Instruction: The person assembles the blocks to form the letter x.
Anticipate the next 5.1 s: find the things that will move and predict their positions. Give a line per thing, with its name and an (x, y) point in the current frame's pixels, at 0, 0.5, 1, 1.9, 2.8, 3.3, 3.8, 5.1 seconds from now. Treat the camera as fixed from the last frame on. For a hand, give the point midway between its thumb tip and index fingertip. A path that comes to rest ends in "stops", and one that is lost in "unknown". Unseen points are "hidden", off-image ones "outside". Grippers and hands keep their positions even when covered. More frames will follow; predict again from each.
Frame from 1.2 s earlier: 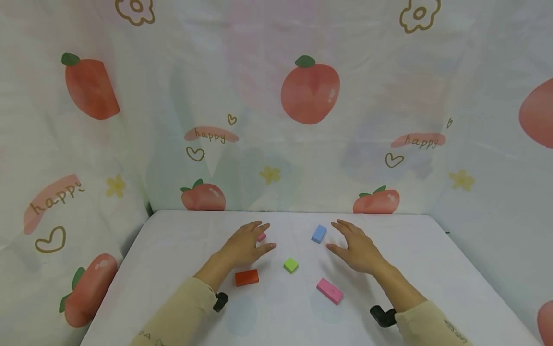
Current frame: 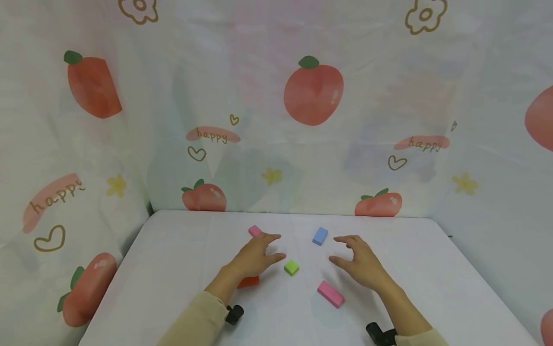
left hand: (292, 245) (296, 250) (301, 257) (304, 264) stops
right hand: (342, 247) (340, 254) (336, 266) (332, 287) (332, 289) (331, 289) (329, 287) (326, 285)

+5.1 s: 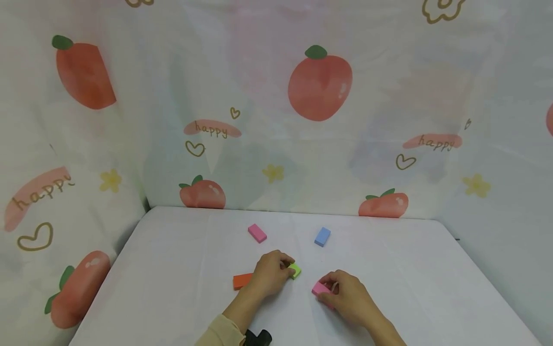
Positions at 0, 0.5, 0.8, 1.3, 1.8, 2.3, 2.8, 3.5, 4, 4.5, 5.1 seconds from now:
long pink block: (325, 295) (325, 295) (325, 295) (323, 294) (321, 293) (321, 293) (318, 291) (315, 289) stops
right hand: (328, 290) (328, 290) (327, 290) (326, 289) (324, 287) (323, 288) (321, 286) (318, 284) stops

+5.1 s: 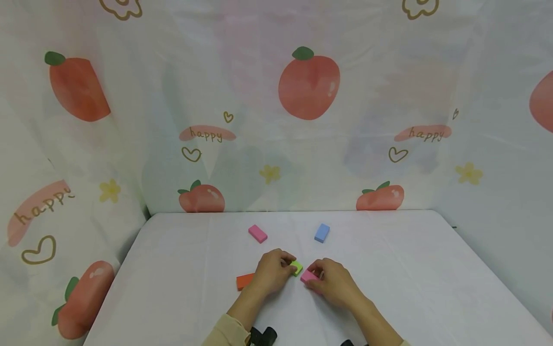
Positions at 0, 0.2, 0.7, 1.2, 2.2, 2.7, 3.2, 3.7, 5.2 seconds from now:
right hand: (316, 278) (315, 277) (315, 276) (314, 276) (312, 275) (312, 274) (312, 272) (310, 264) (307, 268)

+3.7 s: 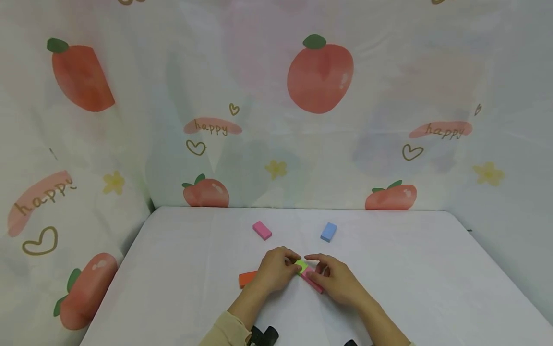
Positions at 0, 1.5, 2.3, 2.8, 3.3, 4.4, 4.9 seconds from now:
left hand: (310, 263) (309, 264) (312, 266) (309, 264) (300, 266) (281, 277) (279, 280)

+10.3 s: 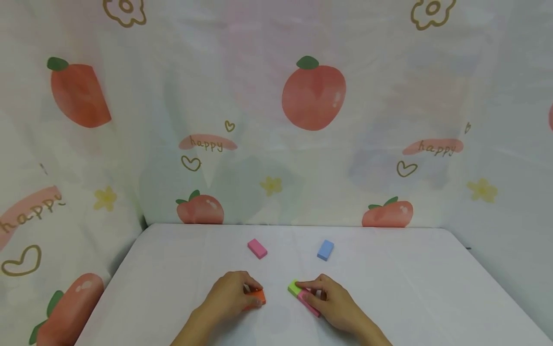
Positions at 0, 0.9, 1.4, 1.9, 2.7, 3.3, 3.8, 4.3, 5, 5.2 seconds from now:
orange block: (254, 299) (256, 299) (256, 298) (256, 296) (258, 295) (259, 295) (261, 296) (265, 297) stops
left hand: (271, 296) (272, 295) (273, 295) (273, 293) (275, 292) (275, 291) (277, 292) (282, 293) stops

